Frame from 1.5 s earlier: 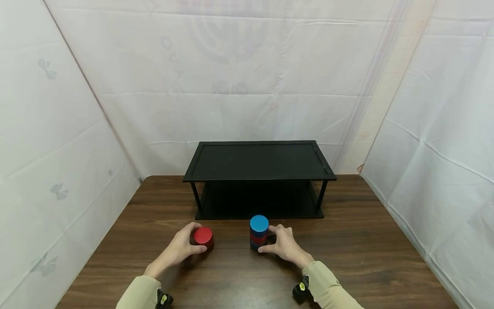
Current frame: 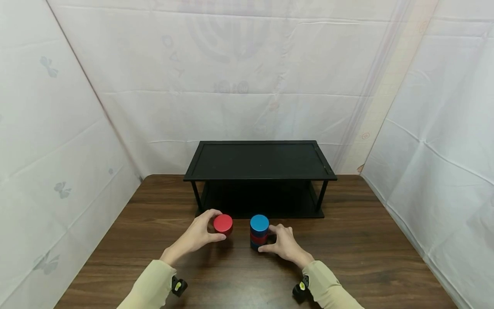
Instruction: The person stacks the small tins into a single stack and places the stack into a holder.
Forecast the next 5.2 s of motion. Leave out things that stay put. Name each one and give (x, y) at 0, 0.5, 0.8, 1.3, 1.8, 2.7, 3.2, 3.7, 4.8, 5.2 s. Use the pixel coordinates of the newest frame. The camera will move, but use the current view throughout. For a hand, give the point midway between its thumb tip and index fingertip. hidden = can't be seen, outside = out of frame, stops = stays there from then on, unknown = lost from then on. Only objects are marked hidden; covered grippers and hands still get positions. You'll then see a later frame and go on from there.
red round tin: (223, 225) (229, 221) (233, 220) (239, 217) (245, 214) (254, 214) (258, 216) stops
left hand: (218, 227) (225, 223) (229, 222) (234, 218) (239, 216) (250, 216) (253, 218) (255, 220) (247, 231) (249, 239)

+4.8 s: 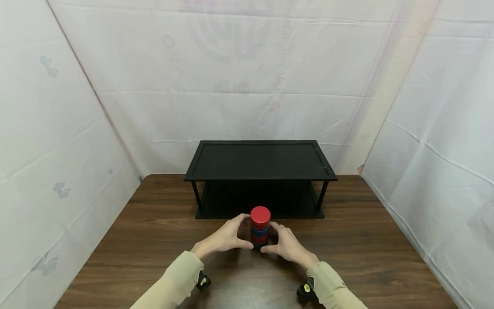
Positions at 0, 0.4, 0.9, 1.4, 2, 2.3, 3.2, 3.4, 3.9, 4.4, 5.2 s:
red round tin: (260, 217) (260, 217) (261, 217) (260, 217) (260, 216) (260, 215) (260, 206) (259, 204) (262, 196) (263, 190) (263, 181)
stack of blue and red tins: (259, 237) (259, 237) (260, 237) (259, 237) (259, 237) (259, 236) (259, 227) (258, 225) (260, 217) (261, 212) (261, 202)
left hand: (248, 231) (250, 239) (253, 239) (254, 239) (254, 238) (254, 237) (253, 230) (252, 227) (254, 220) (255, 215) (254, 206)
right hand: (255, 238) (252, 238) (252, 240) (252, 240) (252, 241) (252, 239) (252, 232) (252, 229) (253, 222) (255, 217) (255, 208)

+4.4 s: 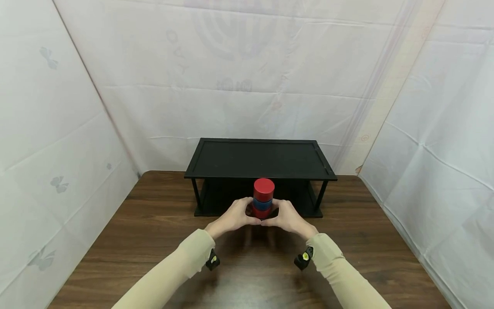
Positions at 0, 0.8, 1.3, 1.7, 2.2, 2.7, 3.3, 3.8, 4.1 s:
red round tin: (264, 189) (264, 180) (264, 172) (264, 167) (263, 162) (263, 158) (263, 151) (262, 146) (263, 142)
stack of blue and red tins: (262, 210) (262, 201) (263, 195) (262, 191) (262, 187) (262, 183) (262, 176) (261, 173) (261, 170)
left hand: (255, 213) (255, 205) (255, 199) (255, 195) (254, 192) (254, 189) (254, 182) (254, 179) (254, 176)
right hand: (255, 216) (256, 207) (256, 202) (256, 197) (256, 194) (255, 190) (255, 183) (255, 180) (255, 177)

